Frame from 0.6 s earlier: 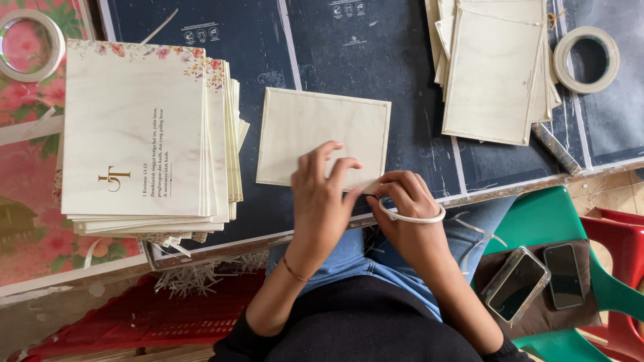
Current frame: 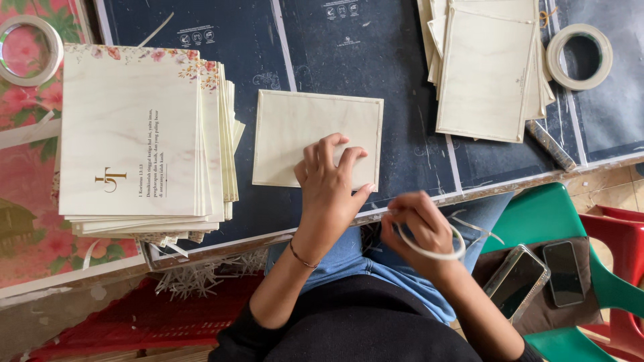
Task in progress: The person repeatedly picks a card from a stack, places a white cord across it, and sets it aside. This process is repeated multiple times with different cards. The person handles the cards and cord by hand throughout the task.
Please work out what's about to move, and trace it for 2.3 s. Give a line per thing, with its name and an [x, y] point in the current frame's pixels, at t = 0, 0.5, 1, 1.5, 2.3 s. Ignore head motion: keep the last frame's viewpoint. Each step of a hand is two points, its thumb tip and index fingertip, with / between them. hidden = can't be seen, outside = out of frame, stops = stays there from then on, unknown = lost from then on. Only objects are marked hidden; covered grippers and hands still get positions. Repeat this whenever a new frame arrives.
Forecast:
cream invitation card with taped edges: [318, 140] [353, 203] [522, 64] [554, 75] [474, 69]
thin white tape roll: [430, 239] [447, 248] [595, 200] outside [533, 84]
cream floral invitation card: [130, 131] [130, 131] [129, 136] [157, 141] [339, 147]
left hand: [370, 190]/[360, 158] [376, 309]/[397, 235] [234, 178]/[164, 143] [192, 190]/[187, 169] [321, 196]/[304, 159]
right hand: [383, 213]/[390, 218] [407, 239]/[424, 225] [558, 143]/[611, 149] [643, 1]/outside [491, 39]/[494, 34]

